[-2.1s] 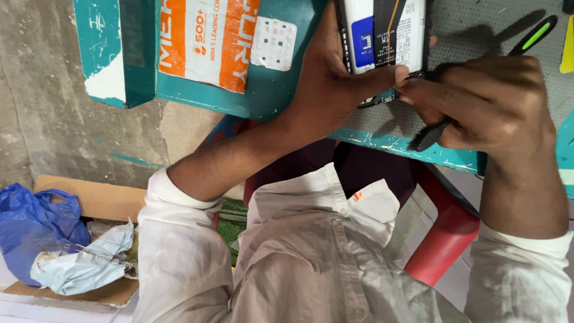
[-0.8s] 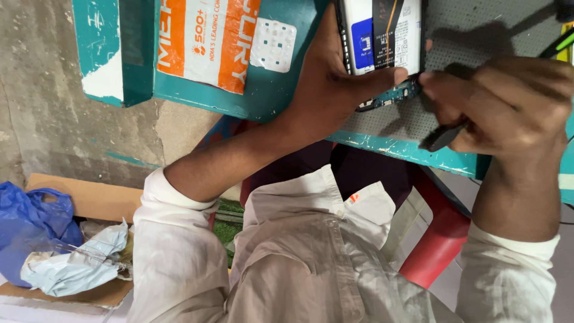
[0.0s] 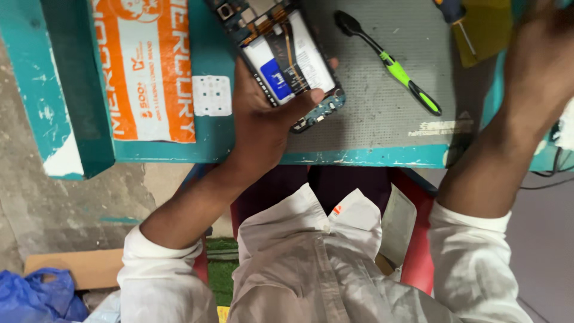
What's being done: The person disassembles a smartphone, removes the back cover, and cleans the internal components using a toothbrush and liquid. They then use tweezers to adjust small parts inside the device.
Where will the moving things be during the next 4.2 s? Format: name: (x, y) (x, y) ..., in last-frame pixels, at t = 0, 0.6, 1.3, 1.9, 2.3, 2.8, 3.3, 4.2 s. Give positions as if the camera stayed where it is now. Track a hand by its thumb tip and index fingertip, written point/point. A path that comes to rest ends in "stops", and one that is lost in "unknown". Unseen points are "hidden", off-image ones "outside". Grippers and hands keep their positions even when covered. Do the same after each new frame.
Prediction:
opened smartphone: (280, 49) (271, 30) (305, 187) (293, 108) (282, 83) (290, 82) (296, 81) (294, 85)
metal tweezers: hidden (523, 47) (405, 170) (449, 143) (411, 147) (402, 162) (401, 166) (394, 165)
left hand: (320, 95)/(285, 47) (318, 80)/(280, 26) (325, 205)/(307, 174) (324, 144)/(297, 108) (313, 113)/(279, 76) (313, 107)/(279, 69) (307, 109)/(282, 69) (308, 110)/(277, 71)
right hand: (531, 7)/(538, 2) (515, 80)/(520, 79) (394, 187)/(408, 159) (382, 151)/(415, 140) (358, 129)/(402, 130) (344, 134)/(383, 138) (344, 131)/(379, 135) (341, 128)/(375, 134)

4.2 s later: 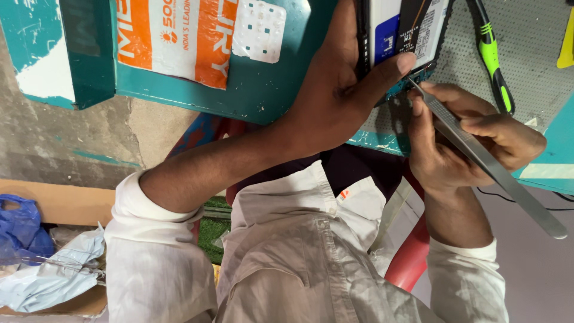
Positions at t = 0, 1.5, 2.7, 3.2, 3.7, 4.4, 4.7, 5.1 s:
metal tweezers: (487, 159) (496, 172) (503, 142) (501, 146) (502, 151) (537, 102) (554, 89) (561, 127)
left hand: (409, 63)/outside (405, 56)/(386, 6) (408, 64)/(384, 17) (409, 64)/(384, 26) (403, 58)/(386, 11) (396, 56)/(382, 20) (398, 56)/(388, 14) (401, 53)/(395, 6)
right hand: (423, 98)/(477, 116) (431, 106)/(480, 127) (428, 94)/(487, 110) (429, 99)/(483, 114) (438, 101)/(493, 121) (503, 91)/(549, 78) (532, 94)/(552, 74) (520, 126)/(559, 100)

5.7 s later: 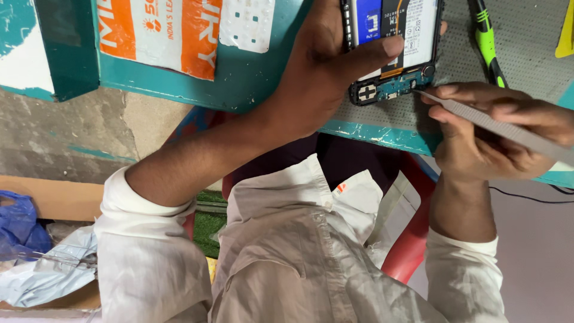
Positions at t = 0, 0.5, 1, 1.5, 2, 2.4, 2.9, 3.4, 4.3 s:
opened smartphone: (392, 20) (394, 23) (399, 23) (401, 25) (401, 27) stops
metal tweezers: (511, 131) (520, 112) (413, 173) (390, 161) (385, 160) (383, 161) (382, 161) stops
left hand: (397, 50)/(397, 25) (400, 48)/(386, 12) (403, 51)/(383, 11) (401, 56)/(380, 17) (402, 58)/(383, 10) (404, 58)/(384, 8) (402, 59)/(382, 9) (398, 63)/(387, 8) (397, 61)/(385, 12)
right hand: (438, 96)/(493, 94) (479, 107)/(516, 83) (397, 130)/(414, 142) (384, 128)/(398, 142) (383, 123)/(387, 138) (383, 122)/(390, 136) (382, 124)/(388, 137) stops

